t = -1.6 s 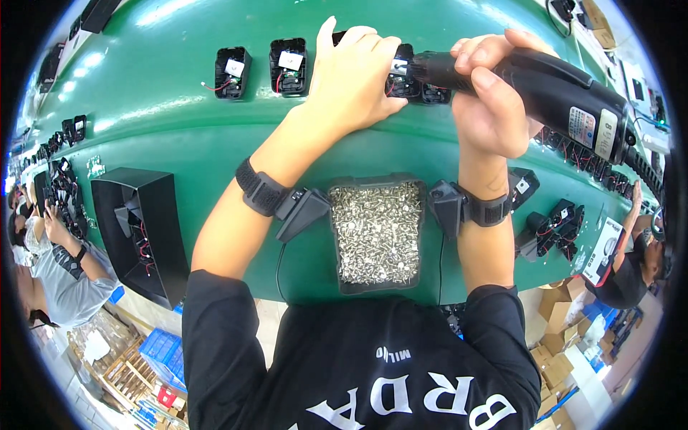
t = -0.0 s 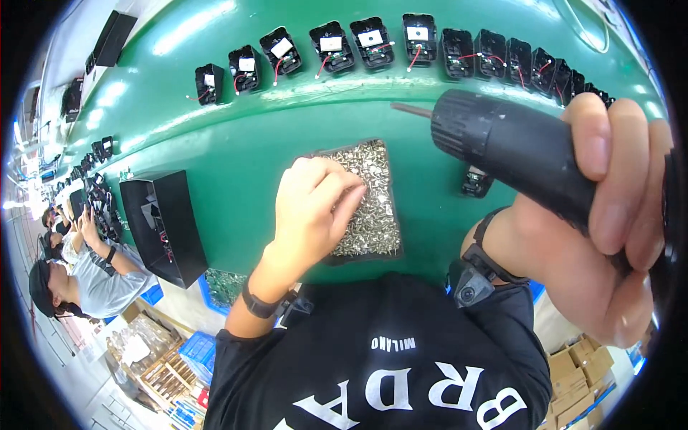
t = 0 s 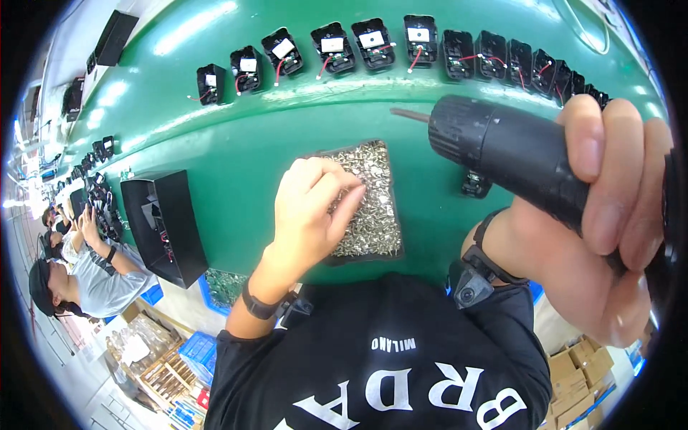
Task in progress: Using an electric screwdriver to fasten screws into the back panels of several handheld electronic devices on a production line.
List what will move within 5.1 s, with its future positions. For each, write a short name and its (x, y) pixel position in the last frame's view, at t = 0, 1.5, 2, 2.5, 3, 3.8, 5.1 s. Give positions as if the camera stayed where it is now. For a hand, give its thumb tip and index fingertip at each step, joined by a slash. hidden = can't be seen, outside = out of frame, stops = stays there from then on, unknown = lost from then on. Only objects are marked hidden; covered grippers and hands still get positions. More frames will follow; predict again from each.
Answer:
black electric screwdriver: (541, 163) (515, 212) (515, 96) outside outside outside (545, 237)
left hand: (359, 191)/(355, 184) (320, 160)/(342, 179) (335, 90)/(317, 86) (373, 63)/(362, 14) (375, 61)/(364, 14) (373, 65)/(359, 15) (361, 200)/(360, 193)
right hand: (604, 299)/(660, 219) (522, 321)/(633, 167) (549, 168)/(607, 17) outside outside (398, 2)/outside (568, 362)/(626, 303)

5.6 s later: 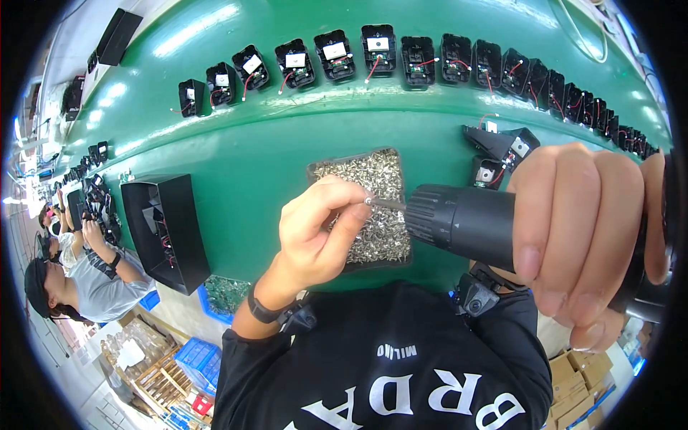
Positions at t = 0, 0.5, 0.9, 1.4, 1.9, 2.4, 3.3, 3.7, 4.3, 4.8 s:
black electric screwdriver: (532, 236) (534, 239) (544, 220) (490, 22) (458, 7) (447, 7) (417, 15) (466, 32) (577, 293) (576, 288)
small square metal plate: (490, 126) (490, 126) (490, 126) (490, 126) (490, 126) (490, 126) (490, 126) (490, 126) (490, 126) (551, 161)
left hand: (366, 205)/(365, 197) (365, 206)/(364, 195) (370, 192)/(365, 158) (384, 85)/(383, 34) (386, 80)/(376, 41) (379, 84)/(375, 38) (365, 78)/(360, 41) (355, 90)/(353, 40) (434, 155)/(464, 138) (444, 151)/(453, 144)
right hand: (564, 352)/(646, 258) (542, 375)/(649, 270) (575, 337)/(647, 240) (465, 18)/outside (418, 7)/outside (408, 7)/outside (339, 37)/(347, 18) (393, 33)/outside (591, 365)/(608, 351) (600, 353)/(615, 339)

